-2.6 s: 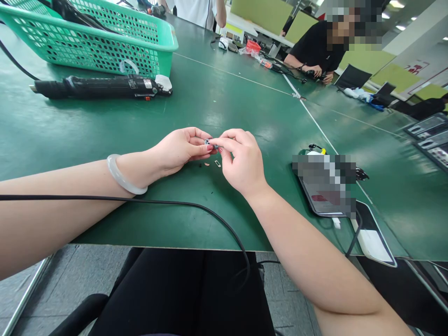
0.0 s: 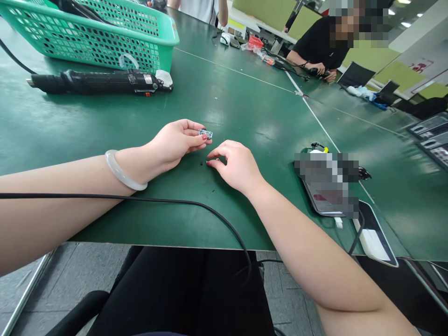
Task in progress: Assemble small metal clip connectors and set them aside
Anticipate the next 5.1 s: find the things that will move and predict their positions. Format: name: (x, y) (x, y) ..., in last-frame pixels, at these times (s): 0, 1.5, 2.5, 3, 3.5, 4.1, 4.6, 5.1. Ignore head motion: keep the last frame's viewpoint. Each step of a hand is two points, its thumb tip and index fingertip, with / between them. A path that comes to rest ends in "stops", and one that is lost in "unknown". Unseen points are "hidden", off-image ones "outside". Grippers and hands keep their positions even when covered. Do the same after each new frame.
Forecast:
small grey connector housing: (206, 134) (217, 151) (214, 146) (205, 138) (210, 144) stops
slotted silver metal clip: (219, 161) (219, 161) (219, 161) (219, 161) (219, 161) (219, 161) (218, 163) (221, 152)
small copper contact: (208, 162) (219, 148) hidden hidden hidden hidden hidden hidden
tiny black plastic piece: (202, 163) hidden hidden (202, 163) (215, 144) stops
left hand: (208, 137)/(204, 131) (221, 152)/(219, 150) (215, 148)/(216, 139) (211, 142)/(209, 133) (216, 148)/(213, 139) stops
right hand: (211, 160)/(209, 161) (225, 144)/(217, 152) (227, 143)/(218, 142) (205, 160)/(203, 162) (219, 145)/(215, 147) (223, 144)/(217, 141) (220, 162)/(217, 164) (226, 149)/(217, 151)

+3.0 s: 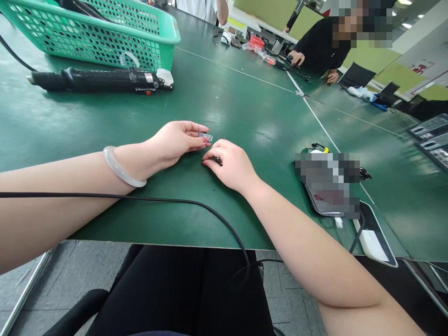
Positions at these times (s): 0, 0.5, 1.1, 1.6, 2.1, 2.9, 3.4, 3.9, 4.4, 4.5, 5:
small grey connector housing: (206, 137) (211, 143) (213, 141) (213, 142) (213, 143) (212, 152) stops
slotted silver metal clip: (220, 161) (220, 161) (220, 161) (219, 162) (222, 151) (222, 156) (218, 153) (217, 153) (219, 154) (221, 153) (226, 159)
tiny black plastic piece: (203, 162) (216, 143) (218, 141) (218, 142) (217, 142) hidden hidden hidden hidden hidden hidden
left hand: (212, 141)/(210, 132) (217, 147)/(214, 138) (217, 146)/(213, 138) (217, 147)/(212, 139) (217, 147)/(212, 139) (217, 161)/(214, 150) stops
right hand: (206, 159)/(203, 161) (220, 144)/(216, 146) (224, 143)/(218, 140) (221, 161)/(218, 163) (227, 148)/(218, 150) (229, 152)/(226, 158) (224, 149)/(220, 156) (222, 152)/(219, 157) (227, 150)/(223, 158) (230, 149)/(226, 157) (232, 156)/(230, 160)

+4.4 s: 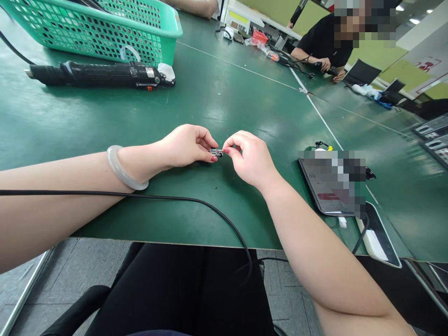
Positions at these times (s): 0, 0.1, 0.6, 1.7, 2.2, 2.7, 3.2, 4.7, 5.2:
left hand: (219, 161)/(217, 151) (219, 160)/(217, 150) (219, 160)/(216, 150) (218, 163)/(215, 153) (219, 164)/(217, 153) (219, 162)/(217, 152) (219, 160)/(218, 131) unknown
right hand: (229, 147)/(225, 155) (233, 147)/(228, 154) (235, 153)/(233, 158) (225, 150)/(220, 156) (224, 151)/(218, 156) (222, 155)/(220, 147) (223, 149)/(223, 146) (220, 139)/(224, 139) (222, 137)/(224, 142)

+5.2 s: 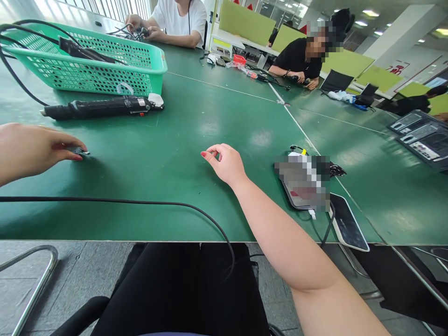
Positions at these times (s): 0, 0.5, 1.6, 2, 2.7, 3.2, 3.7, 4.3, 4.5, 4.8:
small grey connector housing: hidden (86, 140) (196, 144) (197, 148) (202, 154) (203, 152) (202, 154) stops
right hand: (201, 152)/(206, 155) (202, 152)/(205, 159) (212, 170)/(207, 167) (212, 153)/(211, 151) (200, 149)/(208, 156) (203, 150)/(207, 154) (203, 152)/(206, 155) (204, 151)/(208, 158) (203, 152)/(208, 160) (203, 152)/(205, 157)

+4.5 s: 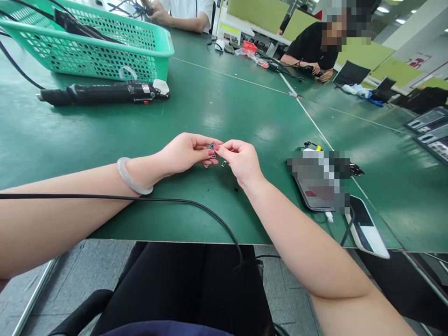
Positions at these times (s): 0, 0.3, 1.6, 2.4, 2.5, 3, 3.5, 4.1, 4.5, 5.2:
small grey connector housing: (211, 149) (210, 147) (208, 149) (202, 139) (203, 140) (212, 146) (213, 149) (211, 147) stops
small copper contact: (206, 166) (206, 166) (206, 166) (206, 166) (206, 165) (216, 146) (217, 146) hidden hidden hidden
left hand: (217, 153)/(225, 145) (219, 150)/(223, 143) (212, 156)/(209, 146) (204, 140)/(204, 134) (205, 142)/(206, 135) (215, 148)/(218, 145) (214, 148)/(218, 149) (212, 147)/(215, 146) (211, 149)/(210, 145) (212, 152)/(213, 145)
right hand: (214, 144)/(219, 154) (214, 144)/(215, 150) (217, 149)/(214, 154) (207, 163)/(206, 167) (209, 160)/(207, 167) (221, 143)/(217, 150) (218, 142)/(217, 150) (223, 142)/(218, 143) (237, 194)/(232, 184) (235, 188)/(234, 188)

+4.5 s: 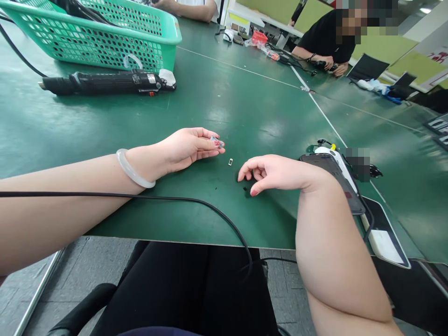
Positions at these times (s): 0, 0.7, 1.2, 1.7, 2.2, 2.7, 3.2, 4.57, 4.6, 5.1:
slotted silver metal clip: (230, 162) (230, 162) (230, 162) (230, 162) (230, 162) (227, 160) (228, 160) (220, 150) stops
tiny black plastic piece: (245, 189) (243, 186) (229, 148) (224, 147) (225, 146) (224, 146) (223, 147) hidden hidden hidden
left hand: (219, 144)/(218, 138) (220, 146)/(222, 139) (223, 152)/(221, 142) (223, 152)/(222, 143) (222, 147)/(221, 140) (220, 147)/(221, 140) (221, 151)/(224, 142) (222, 160)/(230, 148) stops
right hand: (247, 192)/(240, 182) (243, 186)/(242, 186) (228, 151)/(229, 149) (224, 149)/(223, 154) (228, 150)/(229, 144) (231, 159)/(231, 161) (235, 155)/(226, 159) (227, 149)/(224, 155) stops

